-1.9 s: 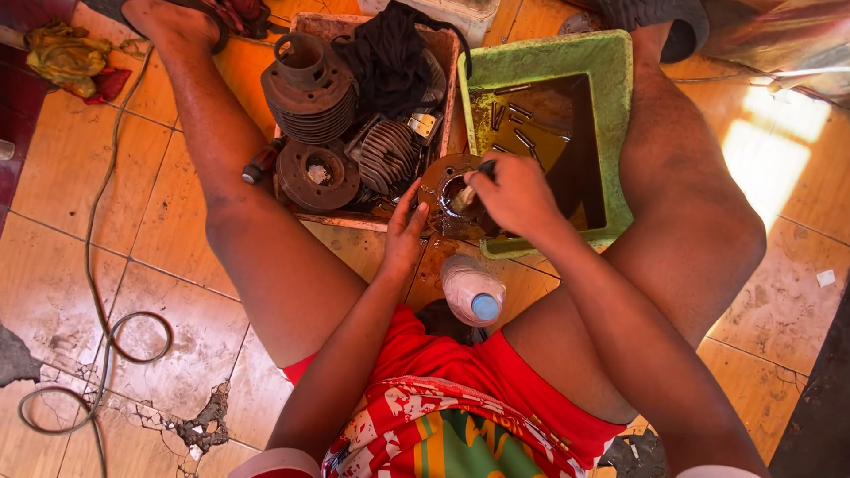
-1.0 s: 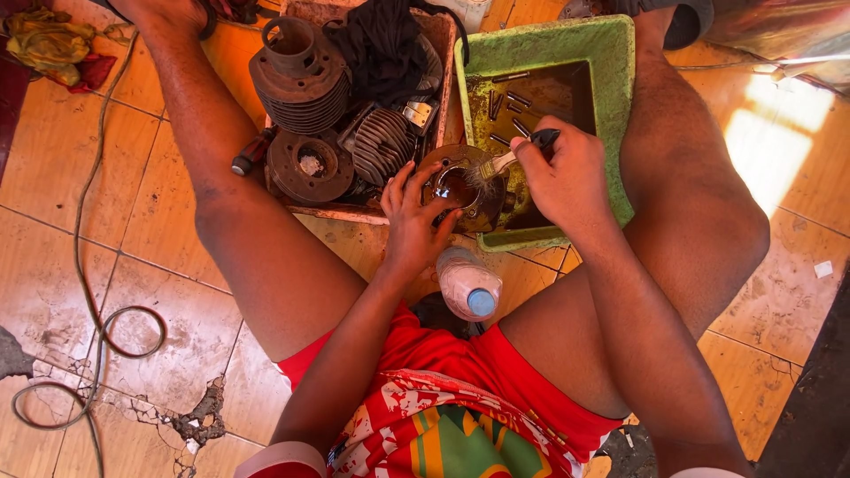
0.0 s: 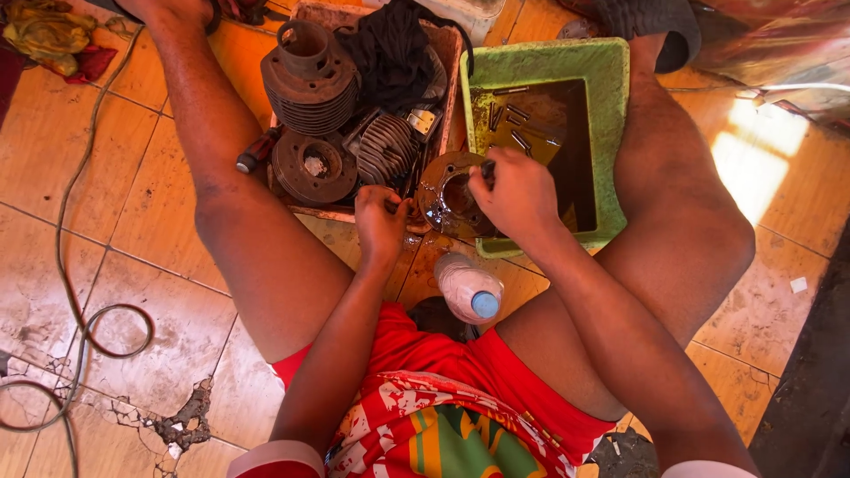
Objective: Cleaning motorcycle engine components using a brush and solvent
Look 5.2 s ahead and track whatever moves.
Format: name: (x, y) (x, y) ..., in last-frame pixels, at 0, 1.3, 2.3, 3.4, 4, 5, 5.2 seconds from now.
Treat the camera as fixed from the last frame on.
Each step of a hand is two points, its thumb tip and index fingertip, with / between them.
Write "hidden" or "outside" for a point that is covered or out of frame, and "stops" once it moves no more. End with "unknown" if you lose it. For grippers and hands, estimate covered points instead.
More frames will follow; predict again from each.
wooden-handled paintbrush: (483, 175) (525, 151) (491, 164) (462, 200) (489, 187) (526, 173) (529, 187)
left hand: (407, 203)/(397, 202) (428, 194)/(417, 181) (415, 187)/(424, 165) (427, 191)/(428, 162) (437, 221)/(428, 167) (434, 203)/(426, 164) (433, 203)/(425, 164)
right hand: (473, 170)/(485, 170) (532, 137)/(531, 147) (491, 158)/(494, 159) (460, 199)/(456, 203) (505, 181)/(492, 182) (533, 180)/(528, 168) (532, 193)/(524, 179)

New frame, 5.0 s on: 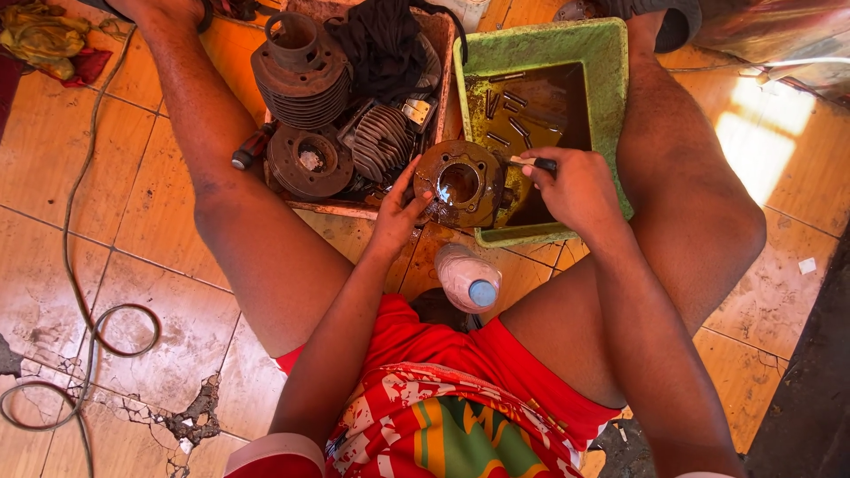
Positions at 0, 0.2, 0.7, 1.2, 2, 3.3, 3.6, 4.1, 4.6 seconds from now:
wooden-handled paintbrush: (521, 161) (524, 174) (515, 203) (515, 220) (504, 245) (540, 177) (564, 185) (557, 181) (554, 207)
right hand: (528, 167)/(523, 155) (527, 180)/(519, 166) (525, 221)/(513, 205) (521, 239)/(511, 225) (517, 262)/(497, 246) (550, 175)/(543, 173) (570, 169)/(563, 185) (594, 160)/(571, 176) (604, 214)/(584, 218)

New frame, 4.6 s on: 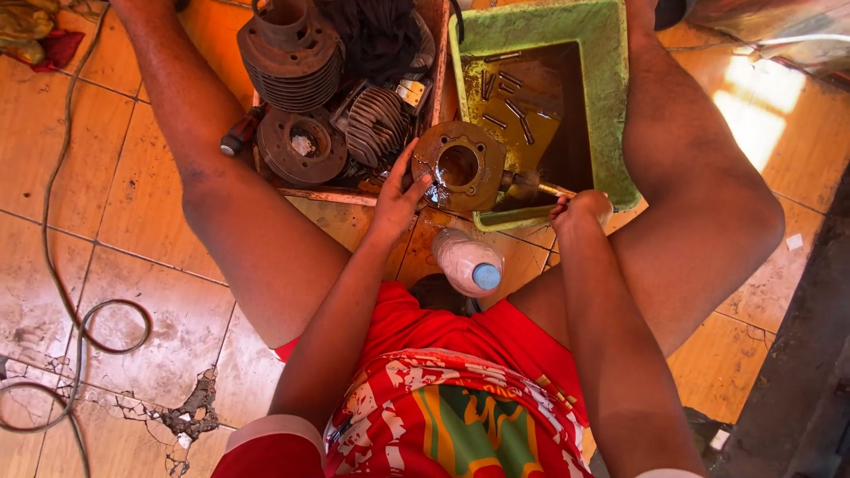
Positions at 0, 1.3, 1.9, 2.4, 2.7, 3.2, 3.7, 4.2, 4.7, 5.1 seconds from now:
wooden-handled paintbrush: (551, 190) (539, 184) (526, 182) (527, 184) (529, 184) (529, 189) (537, 188) (540, 193) (543, 210) (543, 198)
right hand: (601, 196)/(581, 199) (575, 175)/(555, 185) (549, 174)/(536, 183) (547, 177)/(537, 184) (553, 180)/(543, 186) (545, 186)/(541, 187) (548, 179)/(547, 183) (552, 179)/(555, 182) (551, 202)/(550, 205) (568, 191)/(564, 193)

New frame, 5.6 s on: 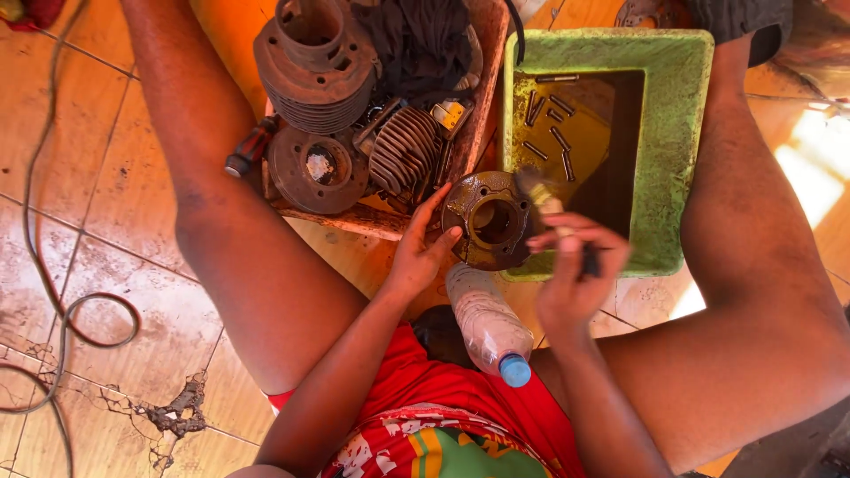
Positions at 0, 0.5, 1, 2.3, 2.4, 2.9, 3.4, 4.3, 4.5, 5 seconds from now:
wooden-handled paintbrush: (556, 216) (528, 263) (538, 277) (611, 293) (640, 269) (521, 116) (506, 122) (516, 129) stops
right hand: (577, 237)/(581, 236) (553, 252)/(549, 247) (537, 255)/(527, 256) (625, 253)/(609, 254) (653, 233)/(634, 228) (562, 114)/(566, 111) (535, 132)/(535, 132) (578, 175)/(575, 194) (544, 202)/(547, 222) (547, 193)/(530, 205)

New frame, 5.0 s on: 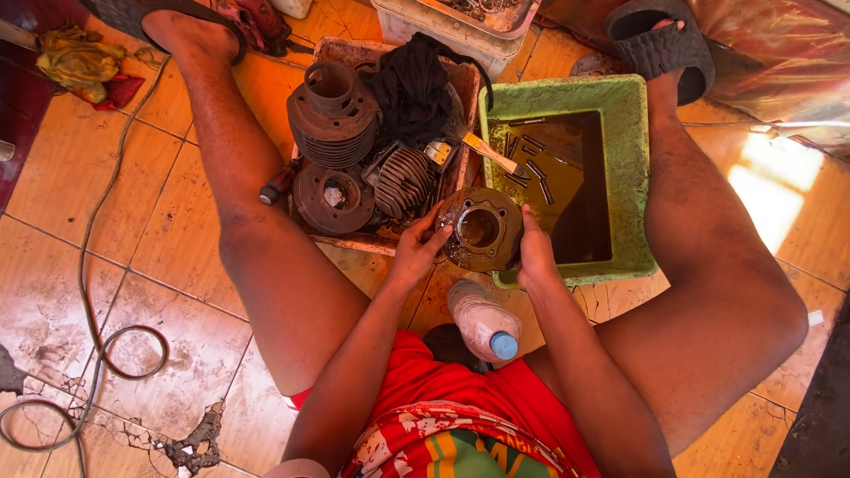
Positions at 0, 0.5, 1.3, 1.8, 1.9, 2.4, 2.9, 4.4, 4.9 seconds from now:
finned engine cylinder block: (479, 230) (472, 228) (480, 239) (481, 237) (476, 233) (474, 234) (469, 212) (481, 215) (480, 215)
left hand: (450, 227)/(444, 202) (445, 230)/(433, 208) (448, 243)/(438, 216) (441, 244)/(435, 221) (426, 244)/(423, 227) (418, 232)/(423, 223) (426, 205)/(429, 185) (446, 203)/(433, 197) (439, 200)/(434, 202)
right hand: (522, 200)/(512, 216) (517, 203)/(515, 215) (502, 219)/(513, 228) (502, 214)/(526, 226) (491, 207)/(521, 218) (487, 220)/(524, 219) (478, 217)/(515, 190) (493, 202)/(516, 192) (490, 200)/(513, 193)

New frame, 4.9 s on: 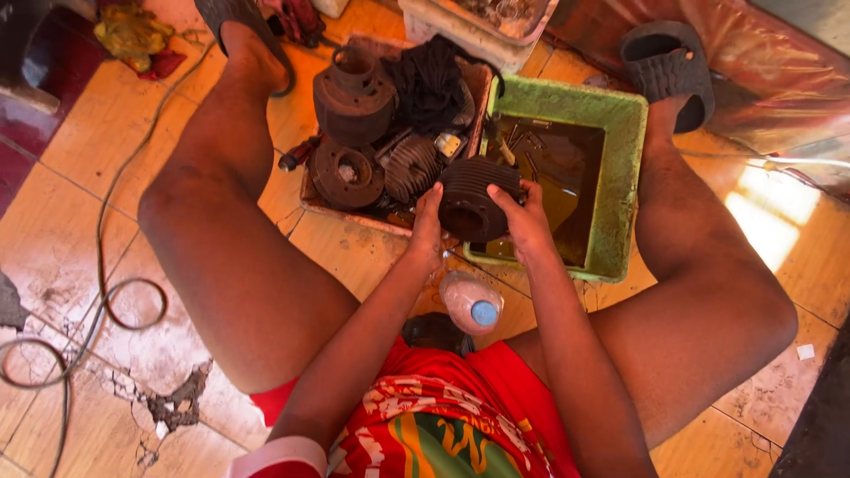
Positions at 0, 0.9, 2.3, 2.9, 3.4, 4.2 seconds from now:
left hand: (439, 177)/(436, 186) (432, 184)/(425, 199) (413, 188)/(433, 149) (453, 220)/(456, 170) (450, 221)/(454, 167) (453, 216)/(457, 162)
right hand: (487, 183)/(510, 184) (486, 181)/(509, 180) (487, 185)/(507, 179) (494, 183)/(510, 181) (501, 183)/(515, 185) (505, 175)/(516, 180)

